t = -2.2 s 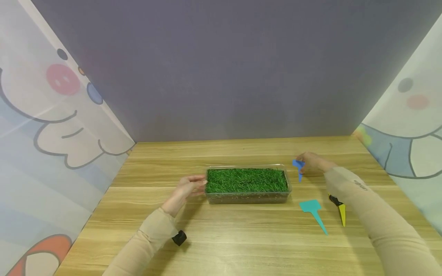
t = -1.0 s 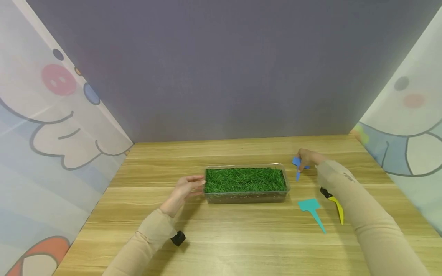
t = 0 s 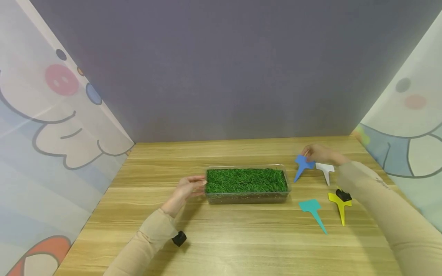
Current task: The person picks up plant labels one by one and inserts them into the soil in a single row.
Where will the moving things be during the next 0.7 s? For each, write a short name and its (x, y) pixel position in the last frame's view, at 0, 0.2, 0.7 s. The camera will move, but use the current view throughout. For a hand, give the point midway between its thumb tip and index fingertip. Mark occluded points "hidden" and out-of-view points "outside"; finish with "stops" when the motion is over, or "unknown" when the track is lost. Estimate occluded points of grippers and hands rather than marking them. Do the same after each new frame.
blue T-shaped plant label: (303, 165) (302, 164) (297, 151)
right hand: (307, 160) (306, 158) (303, 147)

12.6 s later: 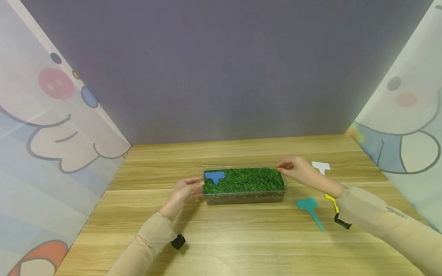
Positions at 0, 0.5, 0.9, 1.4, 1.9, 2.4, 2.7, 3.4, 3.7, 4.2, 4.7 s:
right hand: (280, 171) (298, 181) (305, 193) (307, 207) (309, 213) (308, 214) (308, 213) (310, 213) (314, 208) (319, 204) (318, 202)

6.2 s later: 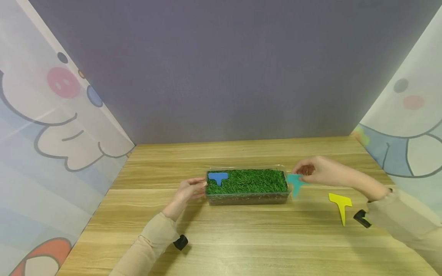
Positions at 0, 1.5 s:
teal T-shaped plant label: (297, 182) (256, 170)
right hand: (299, 181) (255, 167)

